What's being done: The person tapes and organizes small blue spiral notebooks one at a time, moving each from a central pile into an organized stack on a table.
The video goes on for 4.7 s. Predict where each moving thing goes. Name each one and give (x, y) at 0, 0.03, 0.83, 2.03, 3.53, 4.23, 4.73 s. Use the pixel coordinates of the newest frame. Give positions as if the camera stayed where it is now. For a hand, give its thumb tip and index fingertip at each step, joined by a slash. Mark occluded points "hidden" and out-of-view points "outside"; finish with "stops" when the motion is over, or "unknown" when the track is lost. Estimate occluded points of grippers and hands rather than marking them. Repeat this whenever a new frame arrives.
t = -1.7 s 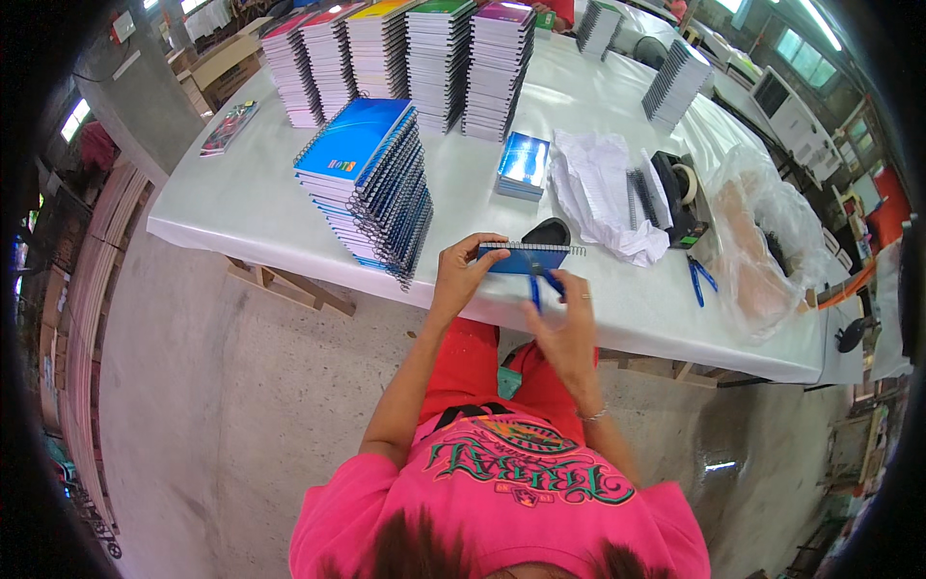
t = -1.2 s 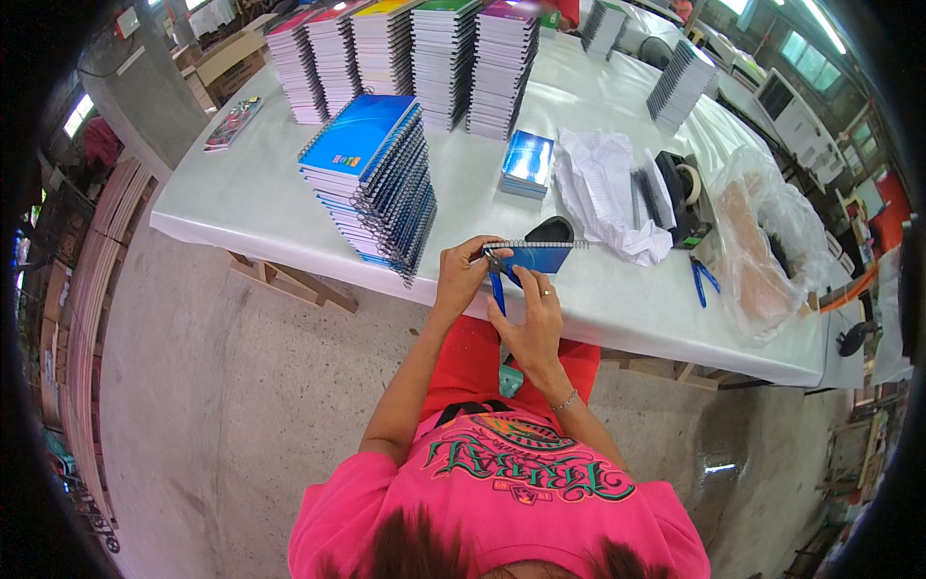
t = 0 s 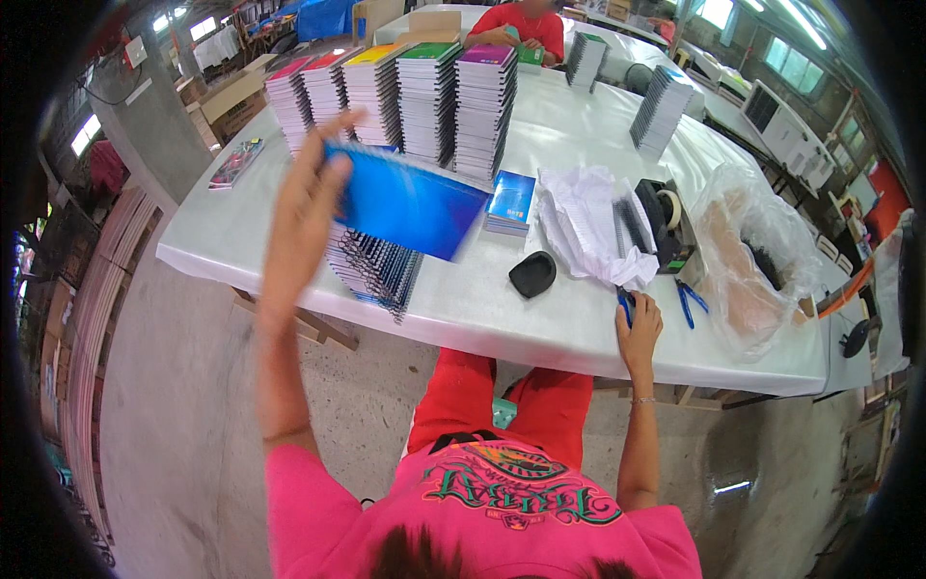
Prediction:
small blue spiral notebook: (405, 201) (381, 190) (350, 175) (346, 185) (340, 181) stops
small blue spiral notebook: (511, 197) (511, 197) (511, 197) (511, 197) (524, 189) (486, 235) (483, 309)
left hand: (352, 159)/(365, 123) (332, 138)/(352, 103) (401, 131)/(413, 150) (401, 170)/(409, 162) (493, 259)/(495, 242) (474, 238)/(473, 228) (489, 313)/(489, 296)
right hand: (620, 310)/(635, 293) (619, 309)/(633, 292) (620, 310)/(633, 293) (622, 309)/(635, 292) (531, 209)/(536, 208) (508, 260)/(508, 252) (607, 228)/(612, 210)

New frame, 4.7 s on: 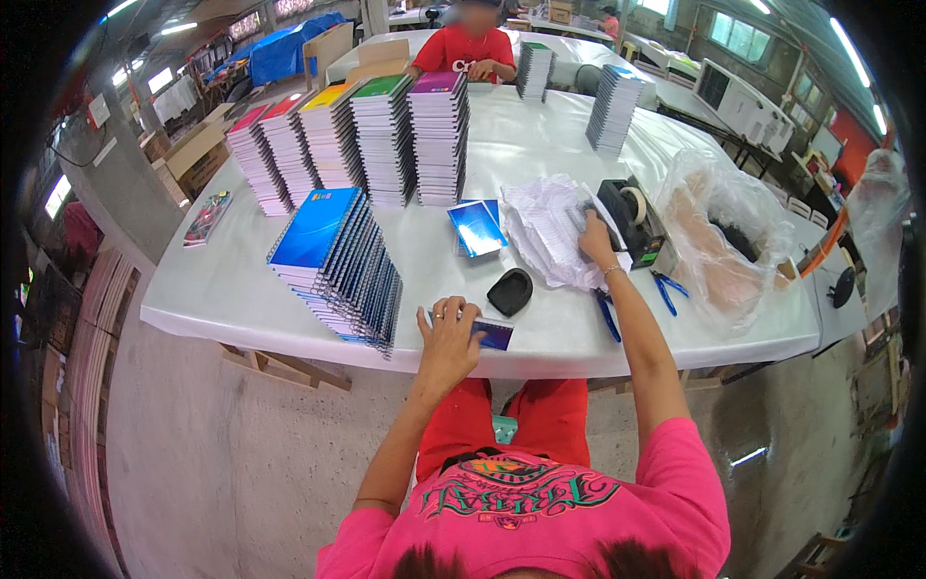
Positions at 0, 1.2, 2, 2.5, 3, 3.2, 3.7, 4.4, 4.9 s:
black rounded pad: (509, 292) (509, 292) (509, 292) (509, 292) (509, 292) (509, 292) (515, 288) (526, 312) (527, 303)
spiral binding coil: hidden (565, 323) (553, 327) (559, 318) (557, 319) (552, 326) (547, 344) (536, 349) (538, 346)
left hand: (480, 334)/(477, 317) (523, 331)/(496, 319) (517, 330)/(494, 314) (502, 323)/(493, 308) (485, 325)/(458, 301) (484, 327)/(456, 306) (494, 327)/(459, 287) (496, 336)/(451, 278) (496, 333)/(448, 274)
right hand: (583, 234)/(586, 215) (541, 320)/(535, 305) (529, 329)/(528, 322) (522, 320)/(525, 309) (518, 319)/(518, 311) (525, 307)/(524, 294) (517, 321)/(527, 293) (542, 324)/(548, 325) (535, 309)/(539, 313)

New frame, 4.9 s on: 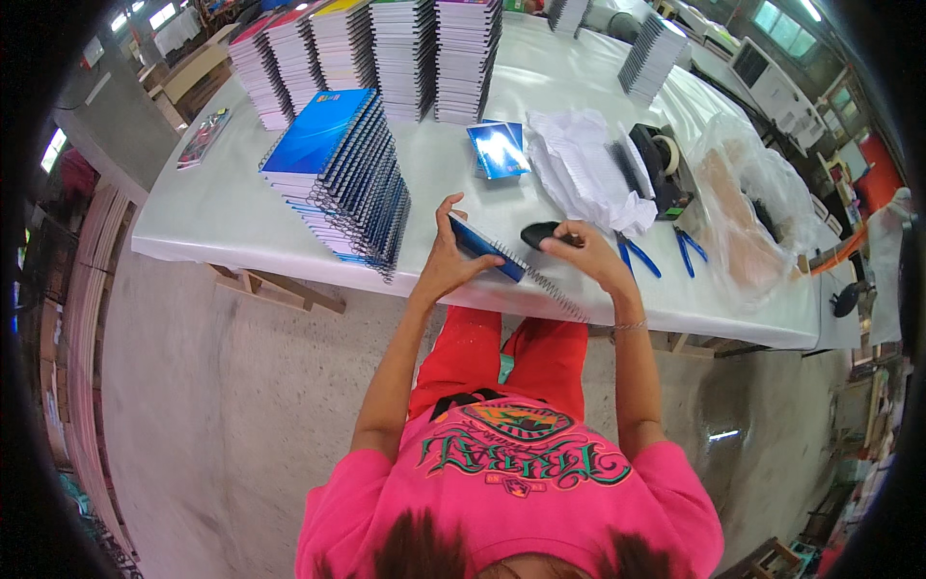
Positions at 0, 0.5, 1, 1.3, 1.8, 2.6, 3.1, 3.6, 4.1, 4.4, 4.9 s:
small blue spiral notebook: (486, 249) (488, 251) (488, 252) (490, 251) (489, 250) (516, 242) (515, 245) (515, 242) (520, 243) (515, 246) (355, 112)
blue-handled pliers: (632, 252) (632, 252) (632, 252) (632, 252) (632, 252) (631, 253) (570, 265) (500, 271) (500, 275) (515, 287) (640, 255)
black rounded pad: (544, 236) (518, 233) (510, 237) (506, 228) (488, 220) (516, 219) stops
spiral binding coil: (547, 285) (545, 274) (535, 269) (524, 262) (508, 251) (530, 232) (525, 230) (525, 227) (529, 229) (525, 228) (326, 75)
left hand: (504, 266)/(456, 197) (501, 265)/(463, 203) (499, 261)/(466, 202) (499, 261)/(467, 203) (498, 258)/(467, 201) (490, 236)/(483, 223) (490, 245)/(484, 234) (486, 246)/(490, 230) (482, 254)/(493, 233) (484, 257)/(494, 234) (318, 119)/(300, 105)
right hand: (548, 244)/(552, 249) (523, 251)/(533, 248) (529, 228)/(523, 238) (515, 226)/(519, 233) (497, 228)/(507, 230) (623, 260)/(644, 247) (552, 276)/(571, 248) (493, 293)/(509, 257) (490, 294)/(507, 260) (511, 286)/(493, 281) (636, 262)/(645, 244)

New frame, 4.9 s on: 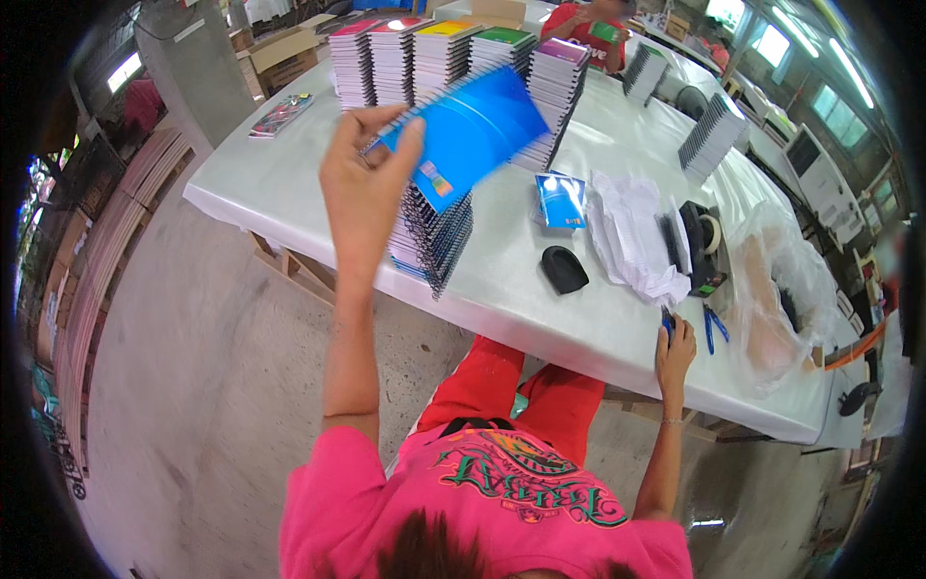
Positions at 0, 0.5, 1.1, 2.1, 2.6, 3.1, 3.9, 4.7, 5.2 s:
small blue spiral notebook: (463, 136) (414, 140) stops
small blue spiral notebook: (560, 201) (560, 201) (560, 201) (541, 232) (512, 286) (529, 291) stops
spiral binding coil: (441, 96) (392, 114) (399, 116) (392, 126) stops
spiral binding coil: hidden hidden hidden hidden hidden (664, 223) (610, 313) (604, 315) (611, 307)
left hand: (425, 132)/(409, 114) (368, 134)/(362, 141) (372, 141)/(369, 146) (530, 231)/(528, 214) (527, 295)/(536, 280) (573, 307)/(549, 282) (567, 308)/(551, 290) (570, 306)/(550, 285) (555, 295)/(546, 278)
right hand: (663, 331)/(675, 316) (662, 330)/(675, 315) (656, 284)/(663, 273) (561, 265)/(565, 252) (658, 245)/(661, 236) (674, 228)/(670, 212) (591, 309)/(588, 293) (589, 309)/(586, 301) (579, 301)/(583, 293)

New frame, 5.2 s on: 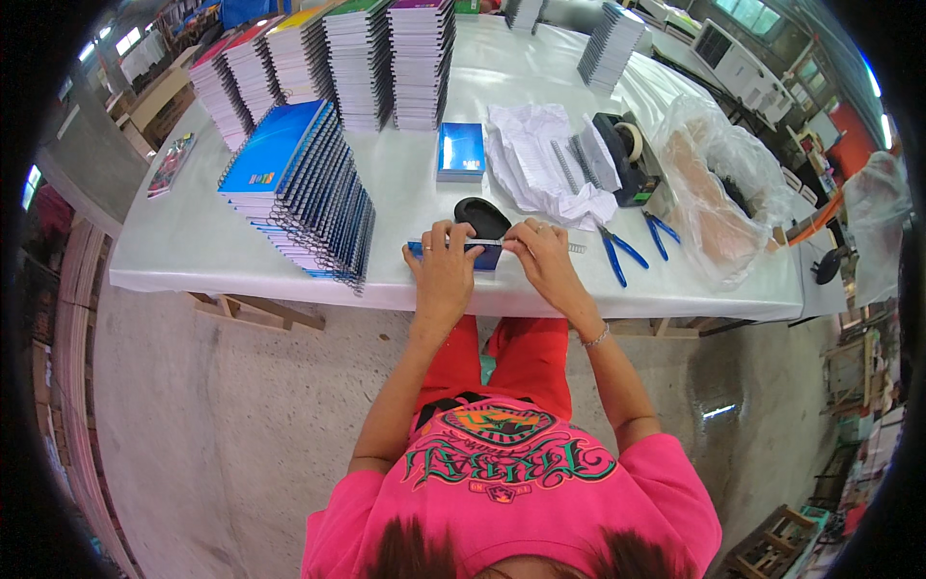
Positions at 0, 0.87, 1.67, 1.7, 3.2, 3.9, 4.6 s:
small blue spiral notebook: (456, 253) (452, 258) (452, 253) (452, 254) (457, 254) (464, 251) (478, 244)
blue-handled pliers: (616, 249) (616, 249) (616, 249) (616, 249) (616, 249) (616, 249) (579, 255)
black rounded pad: (482, 219) (475, 216) (500, 239) (497, 246) (480, 236) (487, 220) (504, 222)
spiral binding coil: (543, 245) (526, 269) (520, 274) (514, 268) (475, 253) (475, 242) (485, 230)
left hand: (480, 251)/(465, 236) (459, 259)/(426, 232) (465, 263)/(428, 223) (466, 263)/(428, 223) (465, 259)/(432, 203) (469, 257)/(443, 208) (459, 240)/(452, 233)
right hand: (507, 249)/(508, 239) (503, 245)/(499, 231) (514, 254)/(506, 249) (513, 258)/(506, 254) (495, 241)/(498, 241) (488, 233)/(498, 217) (564, 255)/(578, 237)

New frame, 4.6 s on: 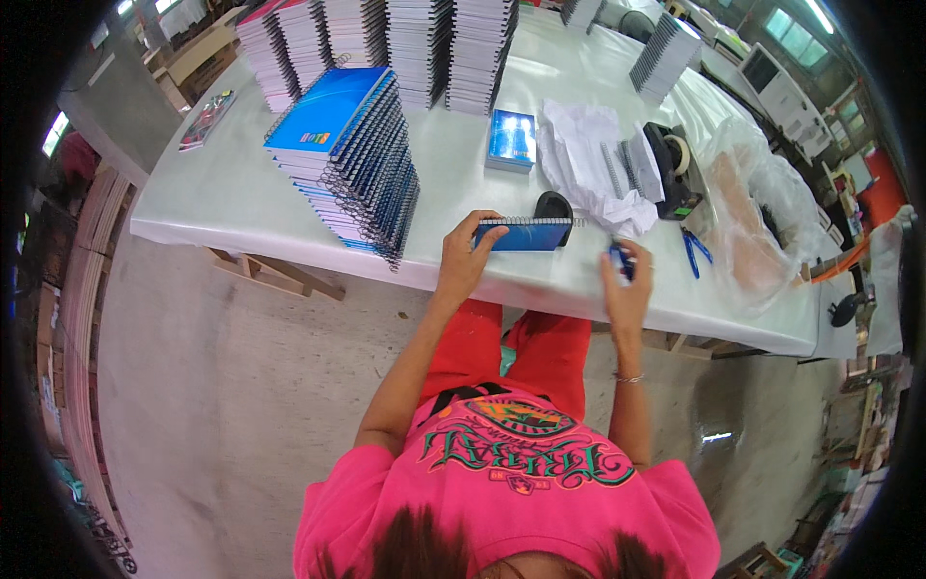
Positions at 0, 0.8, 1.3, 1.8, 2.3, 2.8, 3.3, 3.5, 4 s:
small blue spiral notebook: (522, 234) (525, 237) (518, 228) (299, 29) (326, 109) stops
small blue unbound notebook: (512, 136) (512, 136) (512, 136) (512, 136) (512, 136) (512, 136) (543, 129) (516, 140) (492, 225)
blue-handled pliers: (621, 261) (502, 261) (588, 260) (643, 251) (664, 262) stops
spiral binding coil: (531, 221) (531, 226) (522, 208) outside (357, 103) stops
left hand: (502, 228)/(495, 220) (484, 243)/(499, 225) (497, 228)/(493, 214) outside (384, 49)/(410, 64) (396, 40)/(432, 39) (506, 169)/(512, 140) (481, 158)/(470, 142) (488, 219)/(497, 208)
right hand: (602, 258)/(618, 242) (488, 272)/(502, 250) (577, 263)/(580, 251) (634, 248)/(642, 234) (617, 201)/(621, 193) (542, 139)/(550, 137) (542, 148)/(555, 147) (530, 163)/(534, 157) (606, 161)/(614, 146)

